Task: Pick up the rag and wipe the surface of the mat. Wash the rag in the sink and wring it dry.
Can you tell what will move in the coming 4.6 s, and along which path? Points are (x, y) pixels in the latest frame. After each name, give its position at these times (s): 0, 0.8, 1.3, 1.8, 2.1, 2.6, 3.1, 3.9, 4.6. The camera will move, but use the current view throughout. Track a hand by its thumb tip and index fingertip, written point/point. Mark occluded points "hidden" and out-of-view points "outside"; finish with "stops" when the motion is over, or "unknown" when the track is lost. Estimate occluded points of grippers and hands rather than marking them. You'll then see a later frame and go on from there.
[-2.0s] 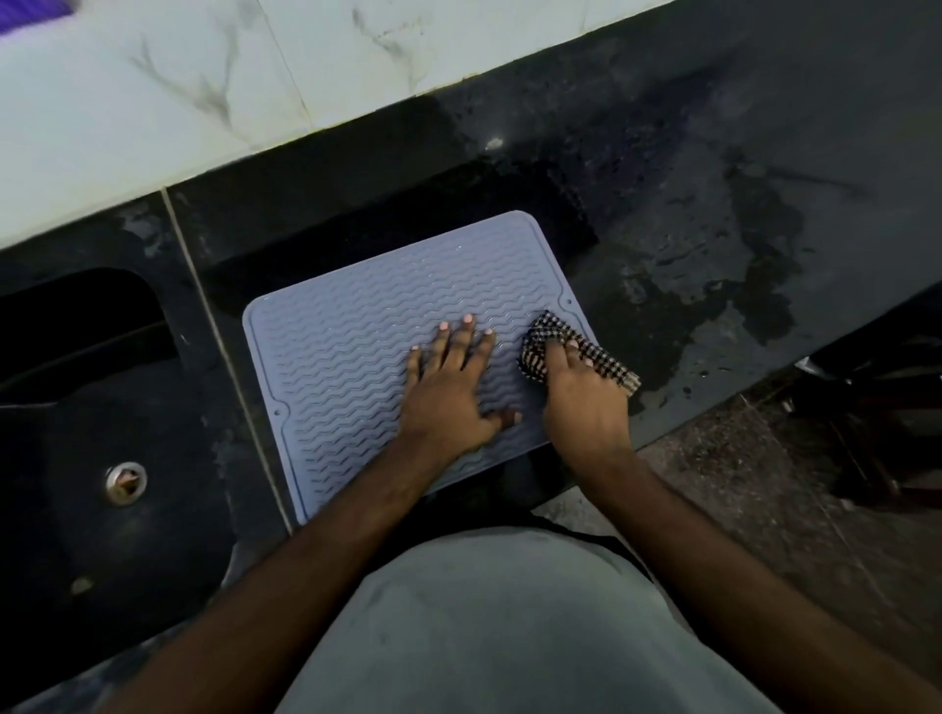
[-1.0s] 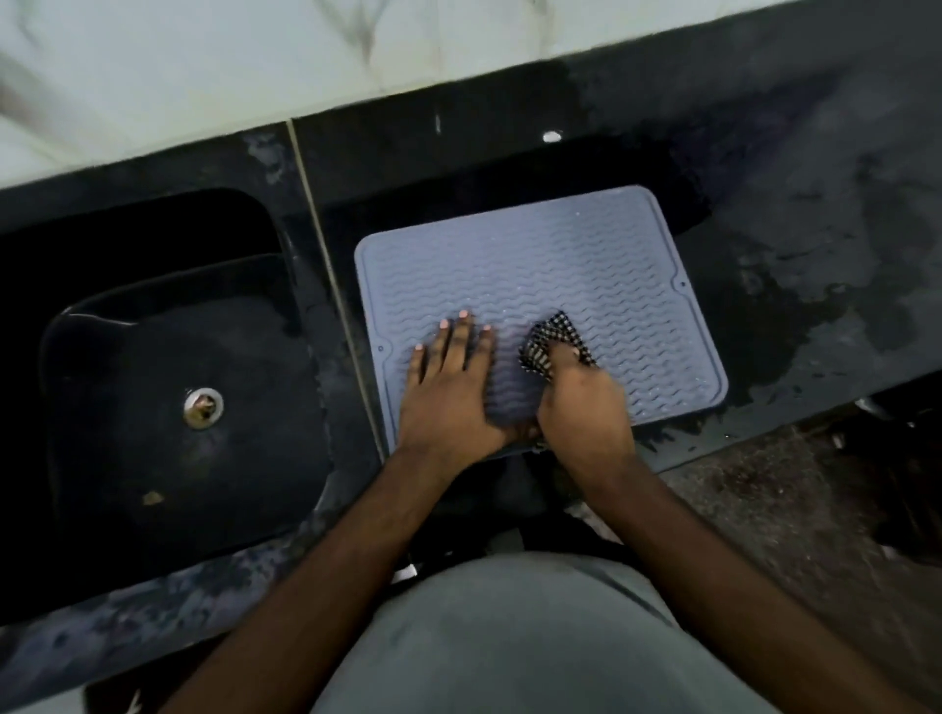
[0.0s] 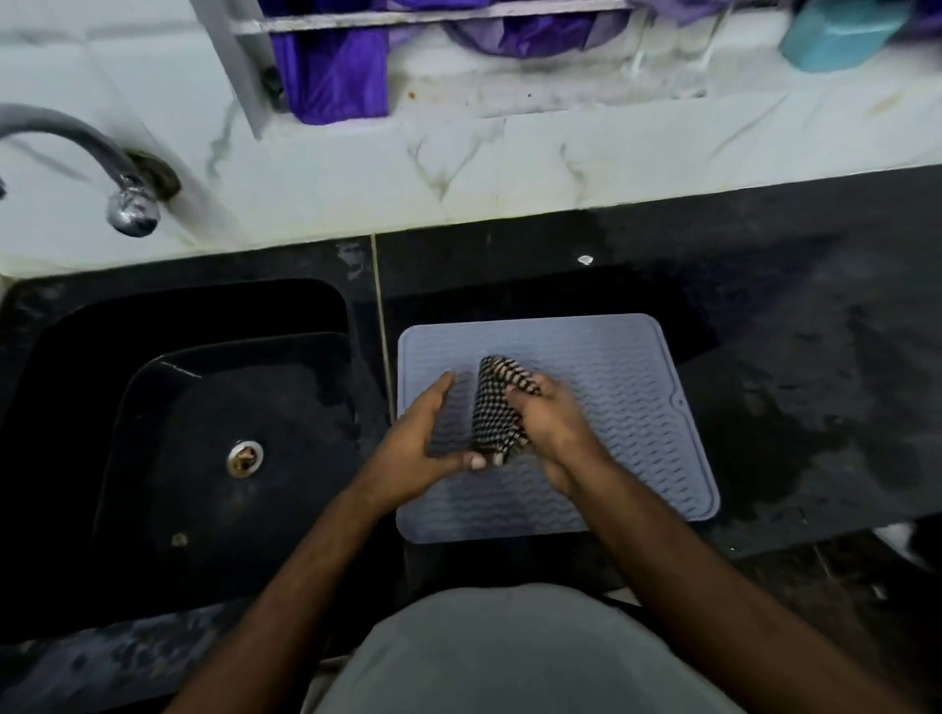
black and white checkered rag: (499, 408) (577, 323) (534, 324) (462, 347) (385, 350) (336, 414) (336, 450) (360, 482) (373, 486)
left hand: (486, 461)/(449, 378) (576, 454)/(537, 376) (526, 438)/(457, 360) (483, 432)/(464, 401) (418, 435)/(388, 393) (277, 400)/(316, 389) (296, 404)/(285, 400) (338, 435)/(308, 429) (362, 494)/(314, 357)
right hand: (509, 391)/(500, 384) (553, 339)/(545, 339) (506, 335)/(499, 336) (415, 345)/(412, 339) (394, 361)/(385, 349) (342, 371)/(326, 376) (352, 411)/(324, 427) (344, 441)/(310, 478) (310, 491)/(298, 472)

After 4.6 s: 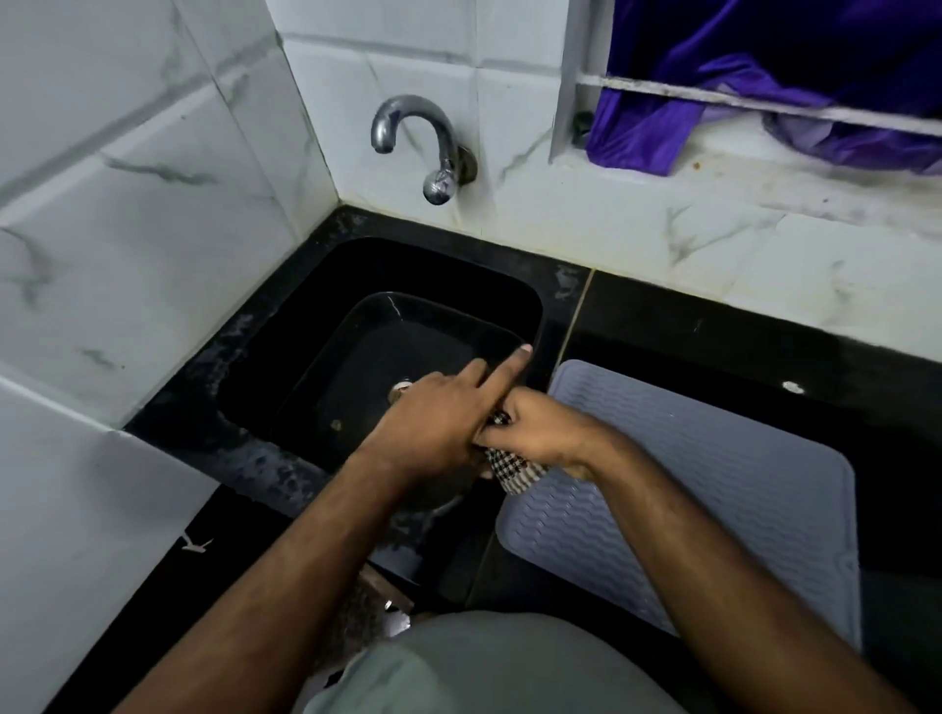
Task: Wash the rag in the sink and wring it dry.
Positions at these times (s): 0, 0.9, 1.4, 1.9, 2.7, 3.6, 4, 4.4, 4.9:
black and white checkered rag: (509, 464) (405, 385) (376, 403) (410, 381) hidden (442, 415) (451, 422) (468, 473) (487, 488)
left hand: (495, 466)/(522, 340) (400, 375)/(400, 365) (415, 414)/(422, 406) (406, 378)/(406, 374) (431, 435)/(432, 417) (446, 437)/(437, 420) (454, 451)/(461, 440) (461, 473)/(471, 473) (472, 503)/(465, 477)
right hand: (465, 437)/(462, 419) (424, 391)/(417, 363) (417, 418)/(383, 359) (427, 378)/(413, 345) (444, 476)/(446, 461) (441, 451)/(450, 418) (463, 415)/(483, 396) (473, 451)/(473, 433) (496, 468)/(503, 425)

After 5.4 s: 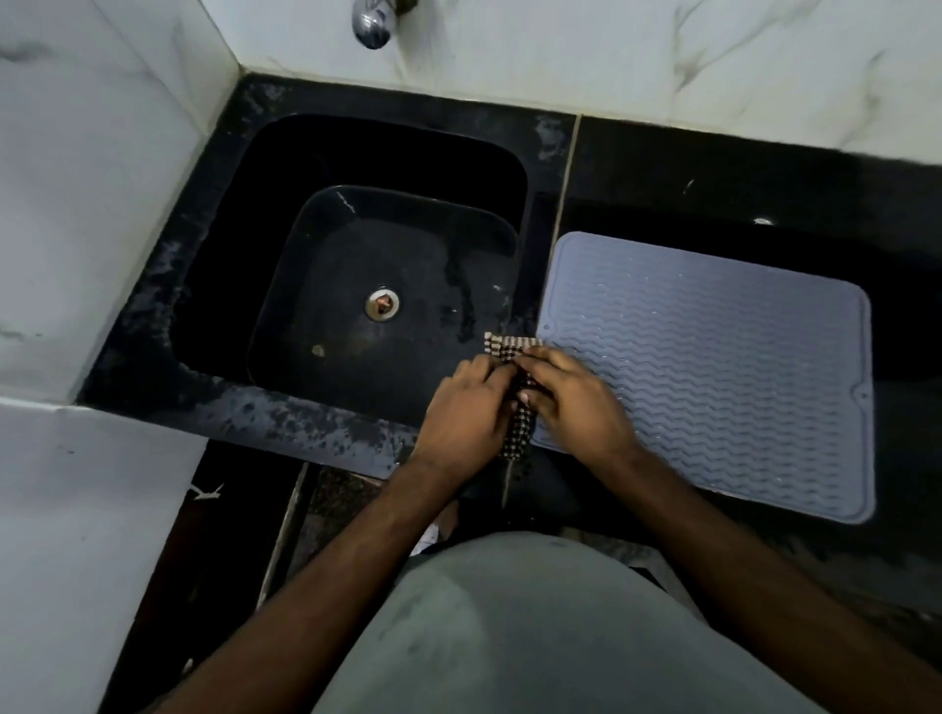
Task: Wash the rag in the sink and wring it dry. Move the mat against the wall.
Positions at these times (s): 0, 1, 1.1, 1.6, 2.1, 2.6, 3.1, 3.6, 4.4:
black and white checkered rag: (515, 397) (526, 366) stops
gray ribbed silicone mat: (706, 371) (676, 370) (680, 371) (679, 376) (713, 361) (704, 258) (697, 215) (687, 234) (703, 237)
left hand: (510, 401)/(514, 367) (572, 324)/(551, 319) (570, 326)/(548, 318) (583, 311)/(536, 301) (624, 255)/(608, 262) (577, 157)/(568, 165) (592, 115)/(568, 130) (612, 194)/(570, 170) (641, 207)/(583, 170)
right hand: (524, 391)/(519, 355) (859, 403)/(872, 381) (868, 401)/(880, 377) (850, 375)/(856, 374) (933, 318)/(925, 308) (938, 211)/(933, 205) (873, 175)/(899, 158) (662, 229)/(672, 197) (674, 234)/(694, 194)

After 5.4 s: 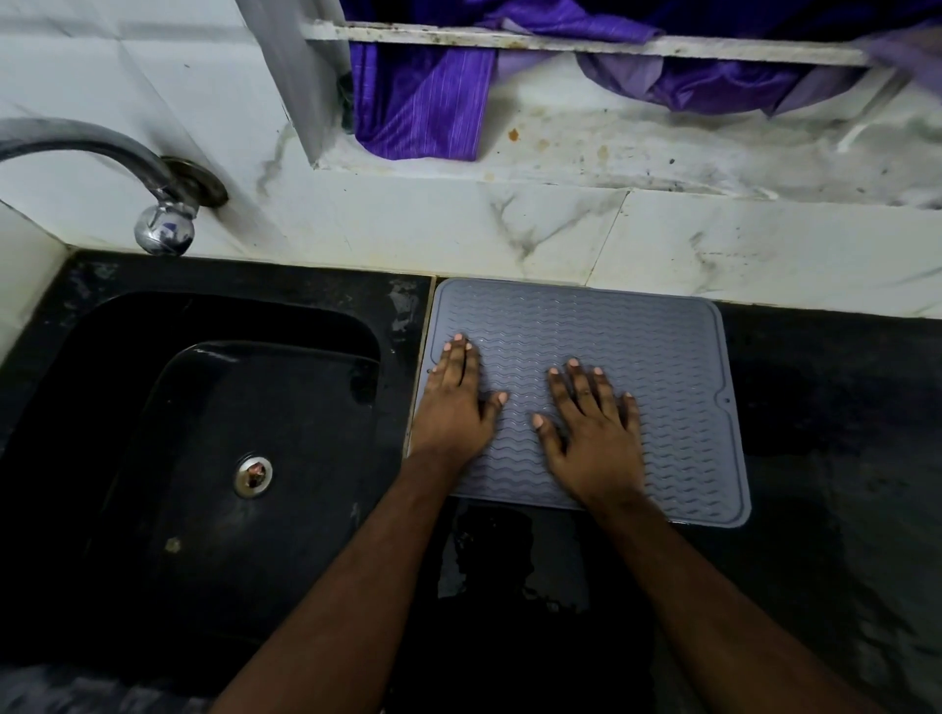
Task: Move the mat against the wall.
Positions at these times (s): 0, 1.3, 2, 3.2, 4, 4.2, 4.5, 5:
left hand: (504, 392)/(466, 341) (436, 494)/(427, 472) (449, 471)/(428, 473) (455, 375)/(445, 345) (454, 372)/(445, 338) (437, 393)/(432, 369) (408, 474)/(414, 465) (418, 503)/(425, 487)
right hand: (542, 418)/(559, 370) (465, 462)/(476, 415) (467, 459)/(469, 414) (458, 327)/(442, 296) (453, 322)/(452, 294) (469, 350)/(465, 322) (462, 439)/(460, 404) (444, 459)/(433, 416)

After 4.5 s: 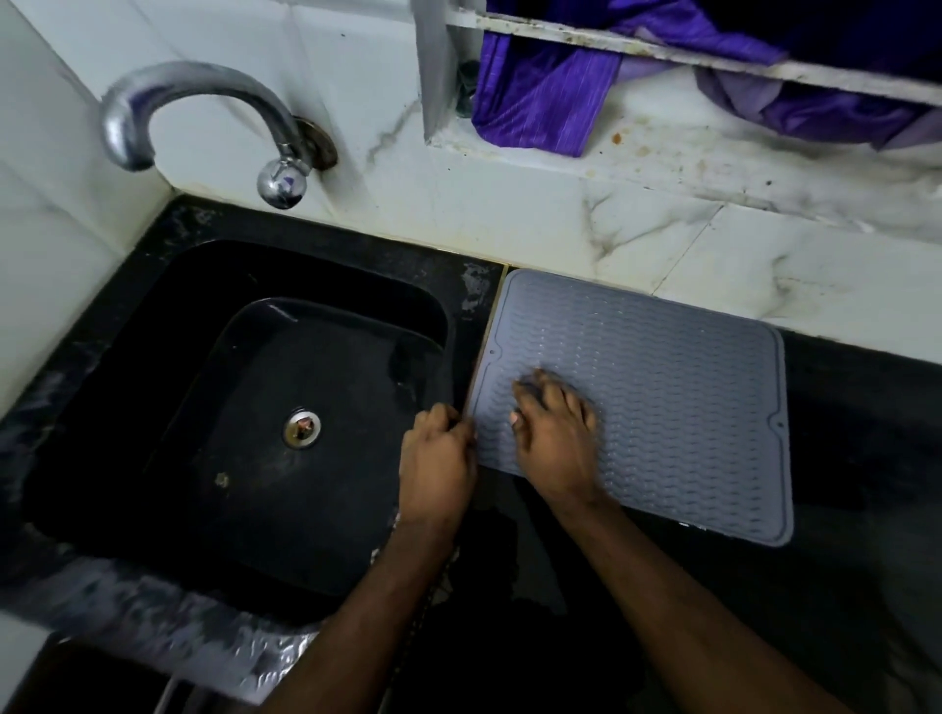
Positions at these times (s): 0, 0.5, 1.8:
left hand: (464, 442)/(470, 436) (471, 471)/(477, 459) (494, 458)/(490, 422)
right hand: (518, 419)/(520, 387) (499, 435)/(493, 393) (526, 442)/(533, 395)

